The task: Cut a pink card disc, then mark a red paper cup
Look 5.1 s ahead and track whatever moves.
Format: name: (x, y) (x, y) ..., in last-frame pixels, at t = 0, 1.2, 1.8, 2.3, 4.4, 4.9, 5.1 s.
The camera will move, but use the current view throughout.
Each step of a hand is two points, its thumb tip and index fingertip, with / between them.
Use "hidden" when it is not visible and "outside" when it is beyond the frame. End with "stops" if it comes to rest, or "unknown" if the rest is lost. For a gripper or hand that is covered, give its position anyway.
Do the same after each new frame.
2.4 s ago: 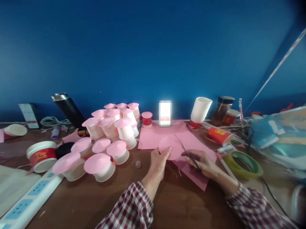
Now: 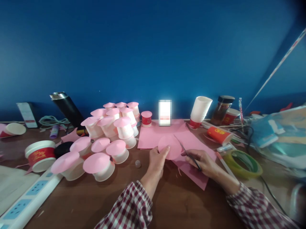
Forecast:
pink card disc: (169, 147) (167, 146) (167, 142) (162, 160) (171, 156) (174, 157) (176, 158)
dark-handled scissors: (187, 154) (186, 154) (191, 145) (184, 150) (192, 161) stops
left hand: (171, 145)/(171, 145) (168, 144)/(167, 143) (166, 144)/(166, 144) (164, 162)/(162, 161) (172, 159)/(168, 163) (175, 161)/(171, 162) (175, 160)/(172, 161)
right hand: (184, 157)/(182, 157) (184, 159)/(183, 160) (189, 150)/(192, 144) (186, 155)/(186, 143) unknown

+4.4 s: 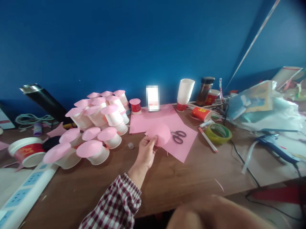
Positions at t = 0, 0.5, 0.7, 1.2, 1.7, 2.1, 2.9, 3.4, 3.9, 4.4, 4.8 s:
pink card disc: (159, 134) (161, 135) (163, 135) (152, 131) (151, 131) (151, 131) (150, 125) (139, 120) (145, 123) (147, 123) (148, 123)
dark-handled scissors: (175, 135) (175, 135) (175, 135) (173, 135) (177, 131) (178, 129) (167, 128) (160, 140) stops
left hand: (159, 136)/(156, 140) (162, 137)/(160, 140) (162, 137)/(160, 139) (153, 134)/(152, 134) (152, 134)/(151, 134) (152, 134)/(150, 134) (150, 126)/(149, 128) (139, 123)/(138, 125) (144, 126)/(143, 128) stops

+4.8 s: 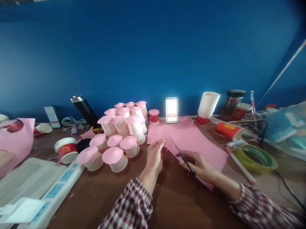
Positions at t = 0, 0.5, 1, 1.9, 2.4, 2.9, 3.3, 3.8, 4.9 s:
dark-handled scissors: (183, 156) (183, 157) (183, 156) (183, 157) (182, 156) (183, 156) (183, 157) (183, 157) (202, 156)
right hand: (179, 162)/(176, 157) (179, 162)/(176, 157) (179, 162)/(177, 158) (179, 160)/(177, 158) (179, 161)/(177, 158) (179, 162)/(177, 158) (179, 163)/(177, 159) (179, 162)/(177, 159) (208, 159)/(207, 159)

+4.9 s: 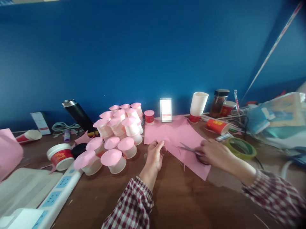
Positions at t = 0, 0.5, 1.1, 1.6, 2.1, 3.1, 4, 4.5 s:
pink card disc: (167, 137) (170, 138) (171, 140) (172, 142) (170, 141) (174, 142) (174, 143) (176, 142)
dark-handled scissors: (195, 151) (204, 155) stops
left hand: (166, 140)/(163, 143) (169, 142)/(165, 143) (174, 145)/(172, 143) (176, 145)/(173, 143) (173, 143)/(172, 142) (171, 148)/(170, 145) (170, 144)/(168, 148) (176, 146)/(174, 147)
right hand: (201, 154)/(199, 153) (176, 140)/(181, 143) (175, 144)/(176, 146) (175, 143)/(176, 145) (175, 143)/(175, 146) (175, 151)/(172, 145) (177, 145)/(184, 149) (179, 142)/(183, 147)

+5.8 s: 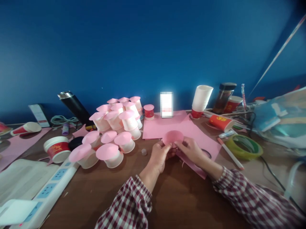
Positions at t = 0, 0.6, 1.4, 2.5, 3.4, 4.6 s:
pink card disc: (173, 139) (173, 137) (173, 138) (173, 138) (172, 139) (167, 160)
left hand: (175, 143)/(173, 143) (175, 143)/(171, 142) (175, 145)/(173, 142) (176, 145)/(174, 142) (172, 143)/(170, 144) (174, 178)/(172, 166)
right hand: (175, 141)/(177, 146) (177, 142)/(184, 147) (176, 142)/(180, 148) (176, 141)/(182, 145) (179, 139)/(187, 145) (212, 180)/(211, 181)

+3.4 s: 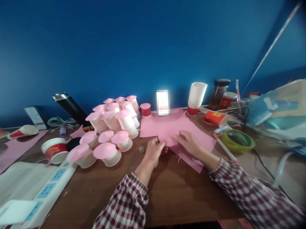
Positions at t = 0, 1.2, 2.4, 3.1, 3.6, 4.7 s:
pink card disc: (169, 136) (164, 157) stops
white marker with red cap: (225, 148) (225, 148) (187, 153) (217, 147) stops
white glue stick: (221, 130) (221, 130) (221, 130) hidden hidden (176, 186)
left hand: (168, 140)/(167, 141) (170, 173)/(168, 162) (164, 167)/(164, 160) (162, 174)/(164, 165) (163, 175)/(165, 168) (174, 182)/(174, 172)
right hand: (175, 135)/(182, 141) (205, 173)/(205, 175) (194, 159)/(190, 156) (223, 129)/(220, 130) (214, 122)/(216, 126) (175, 176)/(170, 188)

